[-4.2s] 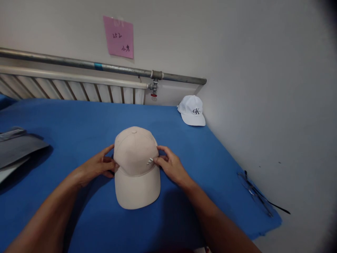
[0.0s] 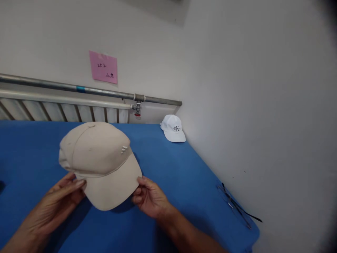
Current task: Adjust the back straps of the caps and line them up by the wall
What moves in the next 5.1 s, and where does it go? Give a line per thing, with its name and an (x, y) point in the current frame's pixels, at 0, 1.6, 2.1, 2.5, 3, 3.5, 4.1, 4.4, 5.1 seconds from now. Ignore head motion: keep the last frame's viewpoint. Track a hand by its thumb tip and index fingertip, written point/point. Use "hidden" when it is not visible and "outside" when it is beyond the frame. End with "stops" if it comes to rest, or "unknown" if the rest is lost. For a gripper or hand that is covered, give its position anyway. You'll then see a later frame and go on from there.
beige baseball cap: (101, 162) (151, 128) stops
gray cap with red logo: outside outside outside outside outside outside outside outside (120, 155)
right hand: (136, 178)/(140, 180) (162, 136)/(159, 136) (163, 138)/(160, 138) (164, 138)/(162, 138) (149, 149)/(152, 148) (133, 163)/(135, 159) (132, 164)/(134, 160) (132, 163)/(134, 161) (134, 166)/(135, 154)

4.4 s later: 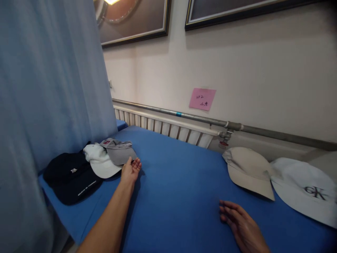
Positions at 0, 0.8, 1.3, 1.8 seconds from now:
gray cap with red logo: (119, 150) (204, 183) (200, 190) (204, 222)
left hand: (132, 155)/(135, 156) (179, 190)/(182, 190) (171, 186)/(173, 182) (166, 180)/(169, 179)
right hand: (223, 205)/(223, 202) (227, 212)/(226, 195) (221, 211)/(221, 208) (234, 210)/(230, 195)

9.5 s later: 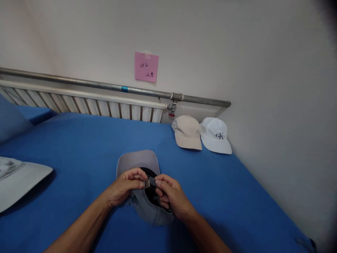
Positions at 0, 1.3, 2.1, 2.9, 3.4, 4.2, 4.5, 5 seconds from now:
left hand: (146, 184)/(145, 179) (149, 180)/(147, 180) (148, 183)/(148, 185) (148, 184)/(148, 183) (151, 188)/(147, 186) (151, 183)/(144, 191) (146, 185)/(141, 194) (141, 183)/(133, 193)
right hand: (154, 181)/(155, 184) (156, 178)/(156, 181) (152, 186)/(154, 187) (151, 185)/(154, 187) (151, 183)/(152, 184) (148, 195)/(148, 188) (151, 197)/(149, 191) (151, 199)/(151, 194)

